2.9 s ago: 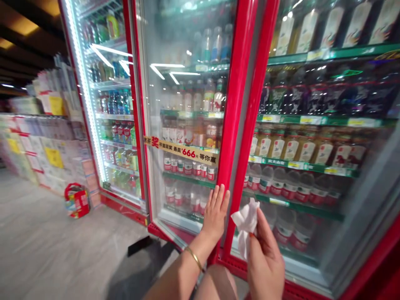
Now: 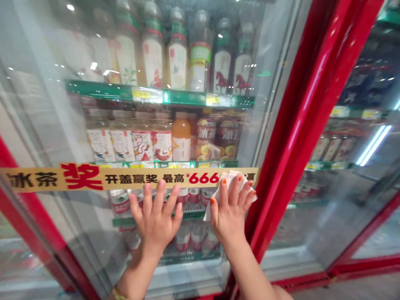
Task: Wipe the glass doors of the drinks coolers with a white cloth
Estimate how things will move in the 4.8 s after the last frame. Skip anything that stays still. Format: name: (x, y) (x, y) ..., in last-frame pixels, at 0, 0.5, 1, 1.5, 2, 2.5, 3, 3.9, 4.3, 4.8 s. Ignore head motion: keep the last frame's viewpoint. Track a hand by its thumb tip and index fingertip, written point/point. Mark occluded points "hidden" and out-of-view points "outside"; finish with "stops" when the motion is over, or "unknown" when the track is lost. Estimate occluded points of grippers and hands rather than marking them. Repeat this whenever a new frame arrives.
white cloth: (227, 192) (239, 191) (232, 200) (227, 214) (218, 203) (179, 214) (150, 206) (87, 190) (49, 204) (78, 191)
left hand: (178, 203)/(177, 188) (178, 204)/(177, 189) (155, 212)/(149, 196) (155, 212)/(145, 196) (155, 213)/(146, 199) (135, 222)/(117, 208) (135, 226)/(110, 210) (110, 221)/(81, 199) (94, 196)/(72, 181) (109, 204)/(90, 186)
right hand: (212, 200)/(222, 183) (226, 197)/(241, 181) (216, 206)/(230, 191) (213, 217)/(225, 202) (200, 211)/(202, 194) (163, 228)/(152, 211) (146, 227)/(119, 219) (98, 223)/(59, 204) (179, 196)/(171, 175) (179, 201)/(173, 182)

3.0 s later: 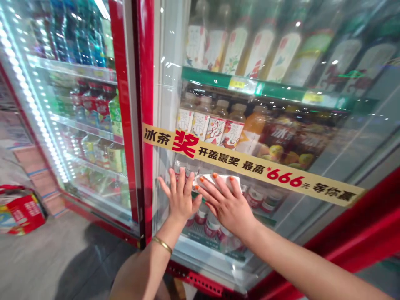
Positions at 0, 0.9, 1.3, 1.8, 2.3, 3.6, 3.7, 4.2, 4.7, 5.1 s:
white cloth: (216, 183) (184, 154) (164, 155) (180, 152) (197, 170) (194, 161) (217, 171) (228, 168) (233, 196) (213, 178)
left hand: (201, 194)/(191, 175) (193, 182)/(181, 158) (187, 159)/(175, 143) (191, 169)/(191, 151) (225, 194)/(221, 159) (215, 162)/(209, 136) (236, 178)/(240, 155) (247, 181)/(252, 156) (245, 199)/(252, 180) (226, 175)/(215, 152)
right hand: (208, 199)/(195, 183) (183, 180)/(170, 157) (253, 184)/(262, 162) (249, 189)/(258, 168) (250, 189)/(258, 168) (248, 185)/(264, 166) (250, 187)/(268, 169) (260, 197)/(291, 186) unknown

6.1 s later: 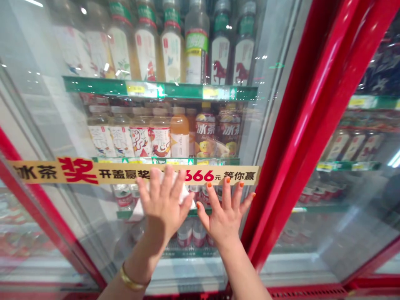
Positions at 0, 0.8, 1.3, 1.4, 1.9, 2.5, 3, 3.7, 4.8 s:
white cloth: (161, 197) (154, 190) (132, 204) (159, 214) (144, 217) (136, 239) (126, 241) (117, 210) (154, 216)
left hand: (181, 193)/(171, 173) (175, 187)/(156, 166) (148, 195)/(130, 176) (172, 208)/(170, 193) (159, 219)/(145, 207) (153, 235)/(135, 222) (148, 228)/(128, 212) (137, 211)/(110, 197) (175, 215)/(163, 201)
right hand: (198, 200)/(208, 184) (204, 200)/(211, 185) (206, 199)/(212, 185) (206, 200)/(212, 187) (206, 213)/(210, 201) (205, 224)/(208, 212) (206, 225)/(207, 212) (210, 227)/(209, 215) (212, 222)/(217, 209)

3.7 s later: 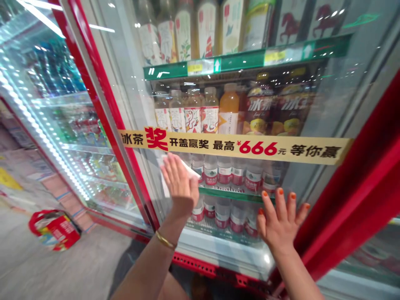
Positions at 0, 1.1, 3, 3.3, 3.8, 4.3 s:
white cloth: (177, 175) (208, 184) (153, 177) (189, 191) (172, 187) (164, 172)
left hand: (191, 179)/(173, 163) (223, 189)/(217, 171) (176, 178)/(156, 164) (199, 190)/(186, 174) (186, 184)/(167, 171) (174, 172)/(156, 156)
right hand: (258, 209)/(262, 194) (263, 203)/(274, 187) (221, 186)/(220, 169) (219, 186)/(218, 169) (219, 186)/(218, 169) (236, 192)/(238, 172)

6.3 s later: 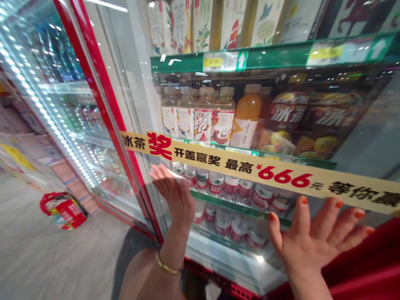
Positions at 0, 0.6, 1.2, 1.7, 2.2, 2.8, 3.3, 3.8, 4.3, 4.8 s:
white cloth: (168, 178) (210, 203) (208, 187) (197, 169) (176, 155) (174, 163) (172, 173) (160, 158) (187, 98) (238, 81)
left hand: (187, 189)/(165, 175) (223, 206)/(221, 188) (230, 195)/(223, 173) (221, 178)/(210, 152) (195, 167)/(174, 142) (194, 163)/(180, 134) (203, 172)/(191, 145) (195, 152)/(185, 120) (237, 139)/(232, 77) (268, 125)/(311, 64)
right hand: (267, 215)/(301, 199) (268, 212)/(298, 199) (267, 208)/(299, 198) (267, 208)/(301, 199) (269, 212)/(304, 201) (241, 185)/(248, 156) (240, 183)/(248, 156) (240, 181)/(246, 155) (280, 182)/(325, 154) (281, 184)/(348, 162)

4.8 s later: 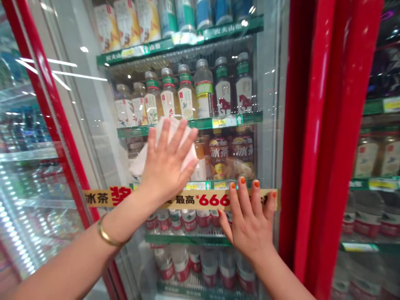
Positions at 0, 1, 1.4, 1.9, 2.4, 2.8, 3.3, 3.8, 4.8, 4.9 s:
white cloth: (164, 152) (199, 193) (151, 216) (158, 242) (156, 257) (167, 255) (156, 255) (172, 250) (205, 240) (205, 255)
left hand: (194, 169)/(197, 141) (217, 214)/(235, 197) (167, 216)/(156, 196) (163, 240)/(148, 223) (176, 247)/(153, 234) (173, 249)/(162, 233) (169, 247)/(153, 234) unknown
right hand: (219, 208)/(233, 186) (224, 217)/(252, 200) (191, 227)/(193, 208) (187, 229)/(186, 206) (185, 230)/(185, 206) (190, 229)/(186, 207) (192, 226)/(187, 207) (218, 231)/(214, 212) (234, 230)/(235, 212) (235, 231)/(234, 212)

